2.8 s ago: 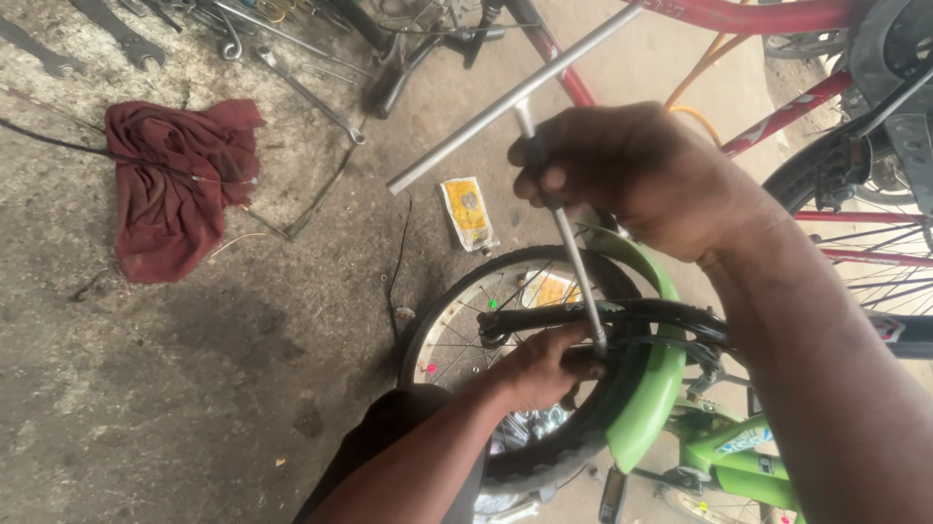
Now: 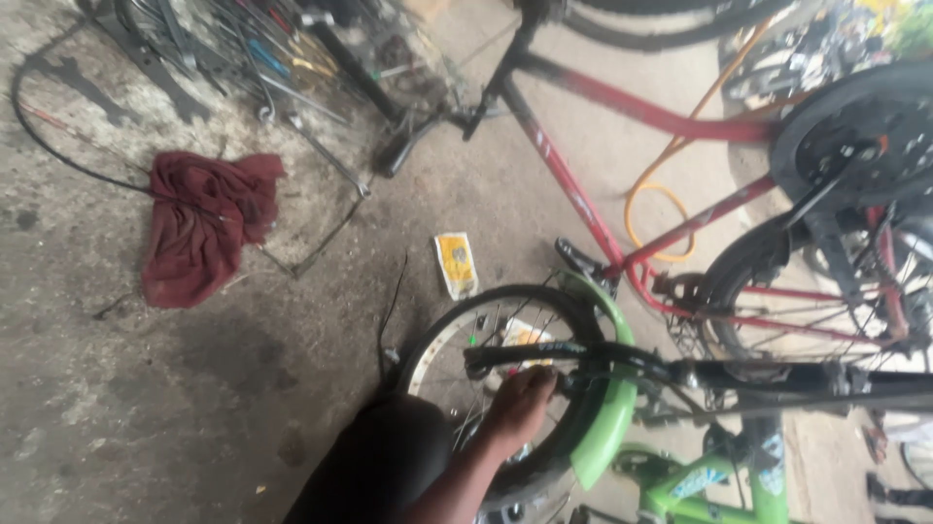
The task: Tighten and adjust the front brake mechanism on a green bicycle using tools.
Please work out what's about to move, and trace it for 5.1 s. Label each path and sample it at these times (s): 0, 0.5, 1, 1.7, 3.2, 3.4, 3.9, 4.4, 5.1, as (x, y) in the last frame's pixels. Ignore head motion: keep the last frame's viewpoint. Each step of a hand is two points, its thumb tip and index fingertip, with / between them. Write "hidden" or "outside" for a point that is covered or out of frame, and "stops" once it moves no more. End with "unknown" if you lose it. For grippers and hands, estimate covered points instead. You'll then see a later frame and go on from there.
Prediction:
metal T-handle socket wrench: hidden hidden hidden (662, 243) (524, 243) (506, 255) (513, 259) (532, 240) (480, 241)
left hand: (550, 369)/(553, 384) (549, 384)/(553, 394) (555, 382)/(558, 385) (552, 386)/(568, 362) (555, 397)/(565, 359) (561, 399)/(570, 357) (563, 399)/(577, 363) (559, 391)/(571, 364) (559, 390)/(572, 367)

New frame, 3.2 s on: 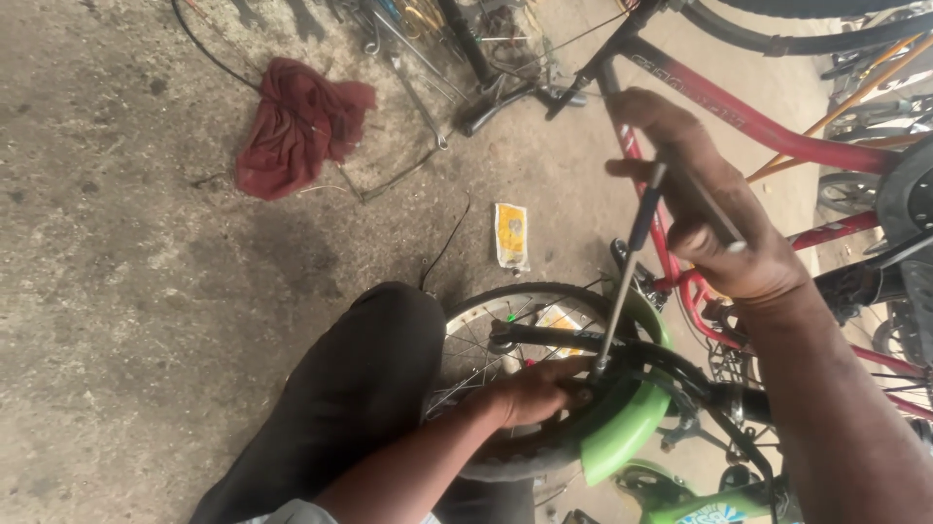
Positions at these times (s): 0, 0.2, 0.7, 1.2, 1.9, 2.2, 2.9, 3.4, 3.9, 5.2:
metal T-handle socket wrench: (644, 218) (623, 225) (627, 232) (647, 221) (583, 216) (577, 218) (580, 215) (582, 201) (615, 225) (597, 222)
left hand: (588, 398)/(606, 367) (594, 401)/(612, 366) (595, 402)/(617, 374) (594, 393)/(611, 374) (594, 392)/(611, 376) (594, 392)/(611, 376) (603, 356)/(612, 338) (611, 337)/(612, 349) (610, 385)/(616, 369) (601, 390)/(616, 380)
right hand: (681, 231)/(635, 110) (695, 253)/(614, 132) (683, 224)/(608, 179) (675, 202)/(635, 159) (550, 155)/(562, 150) (531, 152)/(562, 152) (562, 149)/(581, 160) (691, 213)/(684, 142) (578, 149)/(555, 144) (633, 85)/(544, 156)

